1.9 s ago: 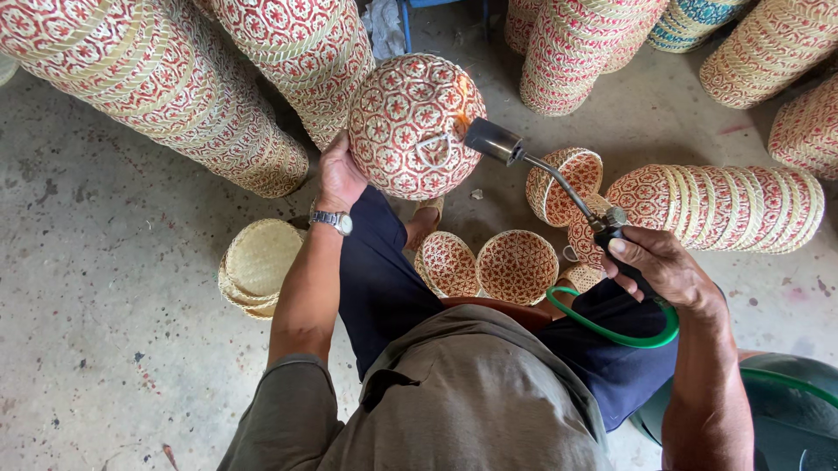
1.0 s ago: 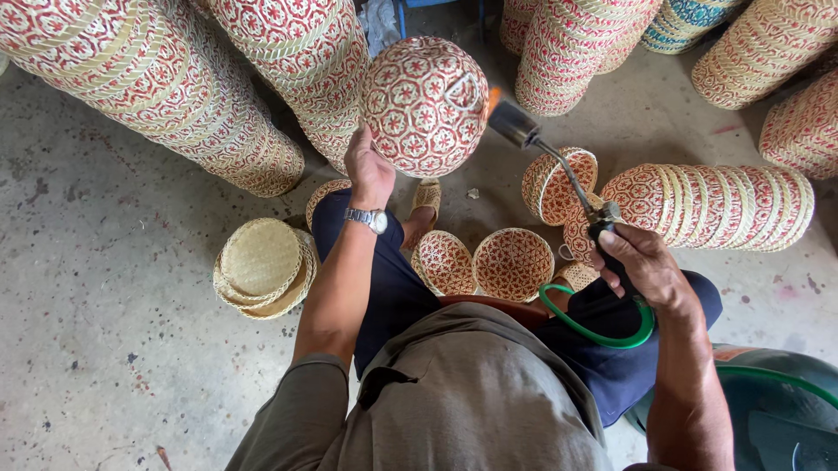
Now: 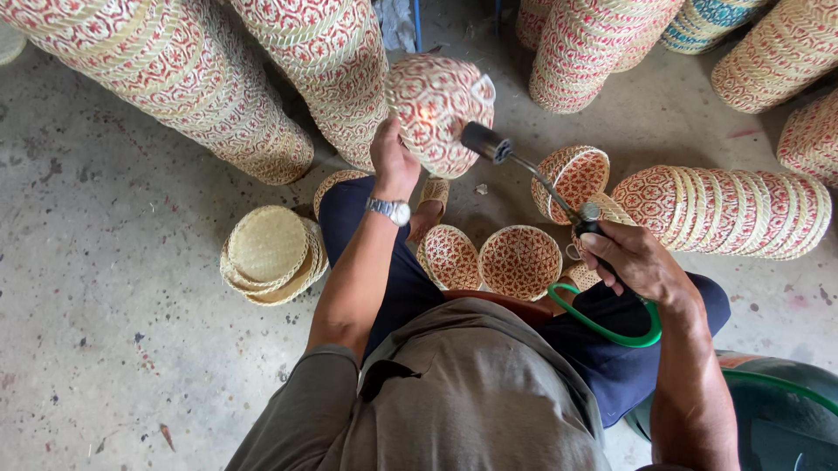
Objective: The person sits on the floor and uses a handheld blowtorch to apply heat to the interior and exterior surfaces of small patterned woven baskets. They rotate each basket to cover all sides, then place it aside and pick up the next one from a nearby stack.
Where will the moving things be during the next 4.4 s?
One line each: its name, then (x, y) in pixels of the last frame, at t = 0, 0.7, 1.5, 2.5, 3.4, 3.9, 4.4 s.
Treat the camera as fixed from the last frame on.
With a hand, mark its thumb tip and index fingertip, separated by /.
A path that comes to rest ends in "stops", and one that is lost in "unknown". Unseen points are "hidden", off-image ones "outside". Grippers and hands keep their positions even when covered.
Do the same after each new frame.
gas blowtorch with green hose: (557, 196) (584, 164) (648, 217) (672, 231) (655, 174) (607, 183) (587, 191)
red-patterned woven dome basket: (439, 114) (456, 132) (296, 170) (339, 185) stops
red-patterned woven dome basket: (449, 259) (449, 259) (449, 259) (449, 259) (458, 253) (458, 152) (419, 148)
left hand: (389, 119)/(400, 114) (412, 126)/(424, 129) (231, 215)/(227, 194) (433, 158)/(430, 146) (461, 258)/(464, 257) (421, 117)/(415, 138) (349, 109)/(342, 141)
right hand: (587, 237)/(586, 258) (616, 198)/(615, 225) (648, 200)/(640, 212) (665, 238)/(661, 236) (647, 208)/(642, 208) (633, 233)/(623, 243) (613, 239)/(616, 256)

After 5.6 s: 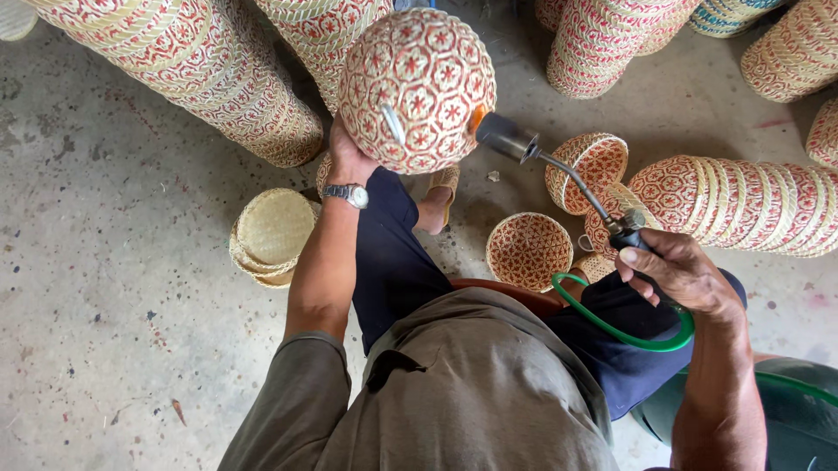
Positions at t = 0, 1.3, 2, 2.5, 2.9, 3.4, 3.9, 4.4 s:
gas blowtorch with green hose: (592, 199) (594, 160) (573, 182) (586, 197) (622, 166) (607, 163) (604, 129) (627, 129)
red-patterned woven dome basket: (416, 92) (445, 120) (454, 108) (440, 91) (450, 100) (429, 77) (474, 107) (510, 129)
left hand: (343, 99)/(369, 84) (404, 123)/(411, 125) (411, 123)/(419, 109) (383, 112)/(394, 102) (401, 113)/(407, 103) (431, 155)/(449, 139) (451, 194)/(469, 177) (508, 211)/(522, 193)
right hand: (627, 250)/(620, 263) (612, 205)/(623, 230) (590, 228)/(597, 244) (606, 238)/(614, 258) (637, 209)/(635, 232) (621, 207)/(631, 233) (613, 173)/(622, 195) (585, 172)/(603, 189)

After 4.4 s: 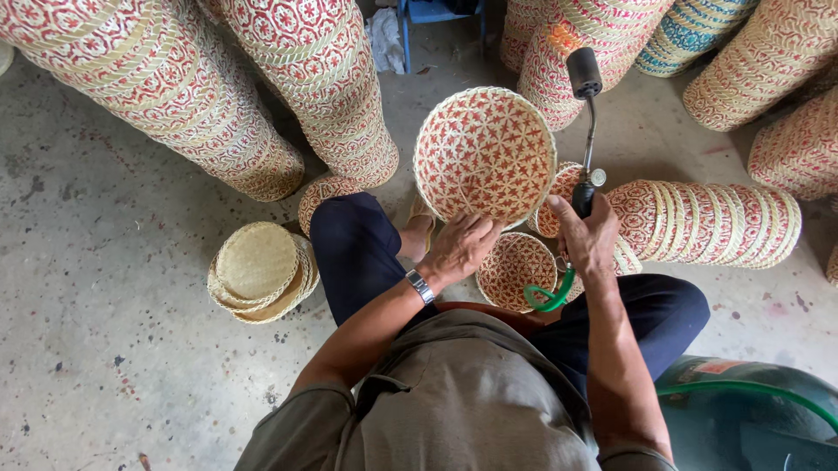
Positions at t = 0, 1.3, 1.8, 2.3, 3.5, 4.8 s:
gas blowtorch with green hose: (588, 157) (555, 199) (521, 214) (511, 234) (563, 212) (593, 213)
red-patterned woven dome basket: (484, 158) (496, 190) (466, 143) (418, 115) (441, 123) (441, 157)
left hand: (486, 234)/(497, 216) (439, 201)/(439, 186) (427, 188)/(411, 162) (404, 176)/(383, 158) (392, 158)/(386, 141) (387, 142)/(389, 130)
right hand: (554, 196)/(571, 211) (567, 242)/(568, 256) (532, 247)/(537, 249) (533, 279)/(529, 272) (578, 249)/(582, 273) (604, 254)/(600, 279)

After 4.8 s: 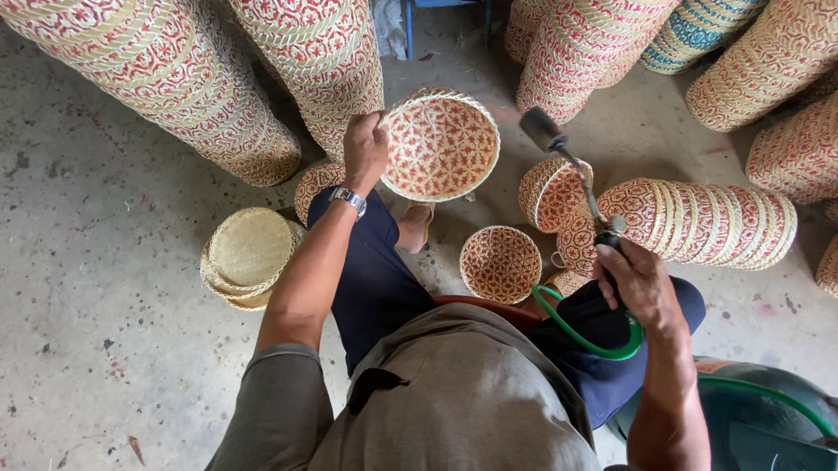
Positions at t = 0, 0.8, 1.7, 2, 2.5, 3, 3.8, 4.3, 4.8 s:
gas blowtorch with green hose: (591, 203) (539, 183) (591, 154) (612, 196) (588, 190) (589, 187) (546, 195) (633, 175) (605, 169)
red-patterned woven dome basket: (437, 144) (463, 136) (495, 176) (443, 156) (438, 113) (429, 113) (439, 114) (308, 115) (279, 170)
left hand: (382, 128)/(384, 115) (410, 154)/(414, 142) (490, 245)/(492, 236) (391, 149)/(401, 147) (389, 134)/(396, 125) (366, 131)/(379, 122) (393, 120)/(403, 115) (253, 148)/(263, 130) (249, 202)/(248, 191)
right hand: (601, 245)/(596, 269) (547, 225)/(550, 241) (576, 197)/(580, 213) (633, 233)/(620, 251) (607, 237)/(603, 260) (606, 224)/(608, 250) (579, 230)/(583, 251) (636, 216)/(626, 227) (615, 213)/(613, 233)

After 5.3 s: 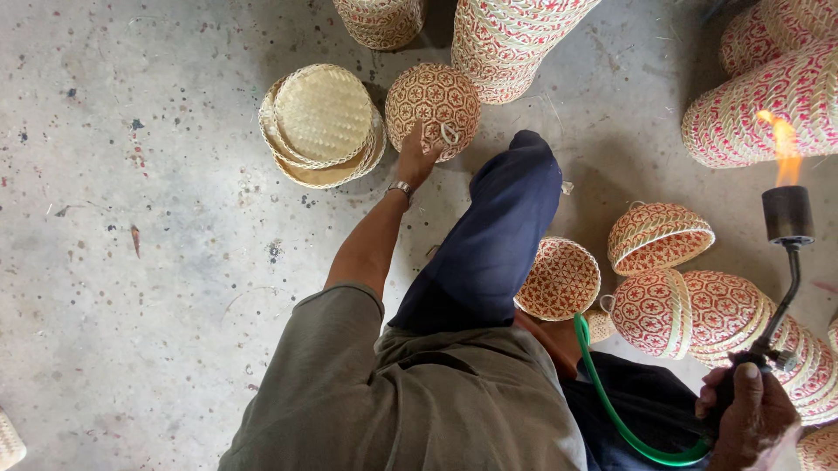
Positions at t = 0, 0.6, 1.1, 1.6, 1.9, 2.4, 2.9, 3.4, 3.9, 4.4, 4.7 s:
gas blowtorch with green hose: (778, 318) (769, 321) (756, 305) (809, 358) outside outside outside outside (740, 305) (769, 310) (774, 267)
red-patterned woven dome basket: (559, 279) (559, 279) (559, 279) (559, 279) (559, 279) (542, 277) (542, 271) (597, 214) (674, 90) (664, 110) (649, 160)
left hand: (442, 146)/(416, 114) (450, 132)/(448, 127) (440, 99)/(437, 89) (578, 112)/(585, 81) (659, 222)/(667, 196) (579, 255)/(575, 212) (570, 254)/(561, 238) (588, 215)/(587, 216) (620, 139)/(618, 110) (608, 147)/(613, 115) (597, 179)/(605, 149)
right hand: (752, 367)/(726, 368) (739, 366)/(717, 368) (728, 354)/(708, 353) (756, 390)/(747, 383) (798, 425)/(789, 411) (799, 431)/(777, 405) (823, 415)/(797, 389) (795, 399)/(780, 378) (715, 354)/(694, 371) (750, 349)/(721, 365) (752, 314)/(725, 333)

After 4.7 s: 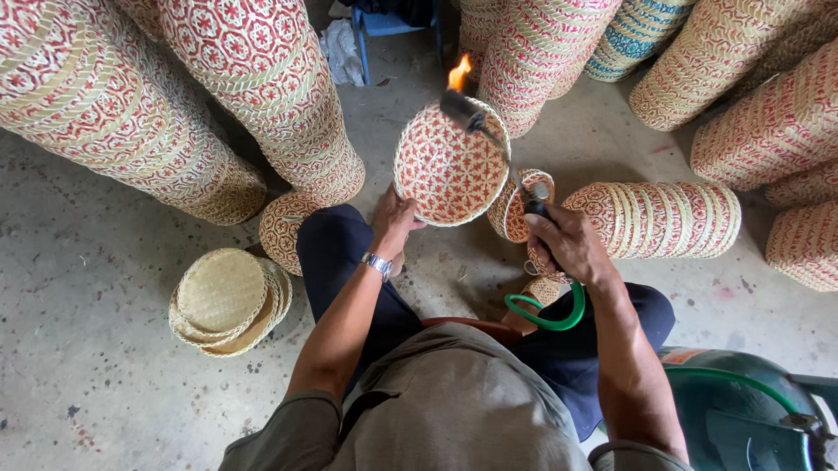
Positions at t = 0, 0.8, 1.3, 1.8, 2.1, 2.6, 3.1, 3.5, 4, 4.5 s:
gas blowtorch with green hose: (520, 181) (592, 190) (574, 186) (626, 171) (603, 183) (537, 224) (506, 220) (481, 221) (522, 220) (508, 220)
red-patterned woven dome basket: (452, 162) (437, 153) (479, 159) (518, 200) (505, 239) (480, 187) (431, 134) (445, 139) (411, 123) (418, 132)
left hand: (414, 199)/(406, 177) (396, 195)/(385, 166) (454, 214)/(445, 197) (431, 185)/(414, 162) (466, 200)/(459, 168) (435, 203)/(434, 191) (397, 180)/(375, 159) (408, 185)/(385, 166) (385, 177)/(356, 163) (392, 179)/(368, 168)
right hand: (535, 218)/(538, 241) (579, 238)/(577, 248) (536, 210)/(540, 218) (580, 212)/(591, 219) (568, 234)/(582, 236) (556, 256)/(555, 273) (523, 263)/(532, 276) (496, 248)/(505, 252) (532, 264)/(536, 279) (516, 256)/(523, 276)

